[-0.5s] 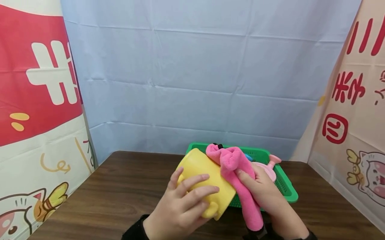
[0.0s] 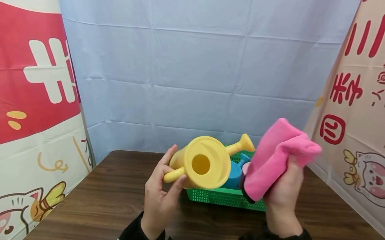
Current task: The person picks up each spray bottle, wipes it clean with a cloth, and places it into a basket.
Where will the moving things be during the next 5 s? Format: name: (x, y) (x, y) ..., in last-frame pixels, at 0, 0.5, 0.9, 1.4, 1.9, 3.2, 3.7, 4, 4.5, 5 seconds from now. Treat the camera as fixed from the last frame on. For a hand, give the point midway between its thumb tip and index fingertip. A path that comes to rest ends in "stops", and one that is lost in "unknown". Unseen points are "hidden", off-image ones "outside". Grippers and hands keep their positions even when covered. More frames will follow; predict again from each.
yellow watering can: (202, 163) (203, 170) (211, 176) (190, 161) (207, 176) (202, 167) (210, 181) (209, 181) (204, 176) (204, 183)
pink cloth: (277, 156) (235, 168) (246, 164) (217, 169) (242, 159) (246, 160) (249, 166) (250, 174) (244, 176) (261, 160)
left hand: (189, 177) (187, 175) (193, 177) (180, 168) (190, 176) (181, 169) (185, 174) (187, 165) (183, 162) (183, 173)
right hand: (287, 147) (239, 156) (246, 155) (225, 161) (245, 154) (249, 156) (252, 151) (254, 155) (246, 162) (264, 150)

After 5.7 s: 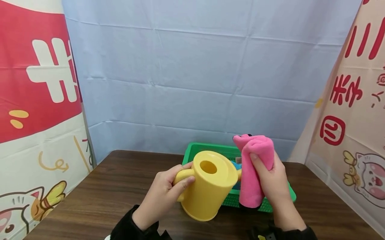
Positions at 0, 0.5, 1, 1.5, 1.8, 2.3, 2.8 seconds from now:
yellow watering can: (208, 186) (192, 157) (195, 152) (210, 153) (206, 152) (202, 150) (206, 156)
pink cloth: (253, 167) (226, 170) (222, 178) (226, 179) (228, 179) (239, 192) (222, 218)
left hand: (197, 176) (175, 158) (174, 168) (196, 171) (202, 169) (203, 169) (207, 169)
right hand: (256, 152) (232, 160) (226, 168) unknown

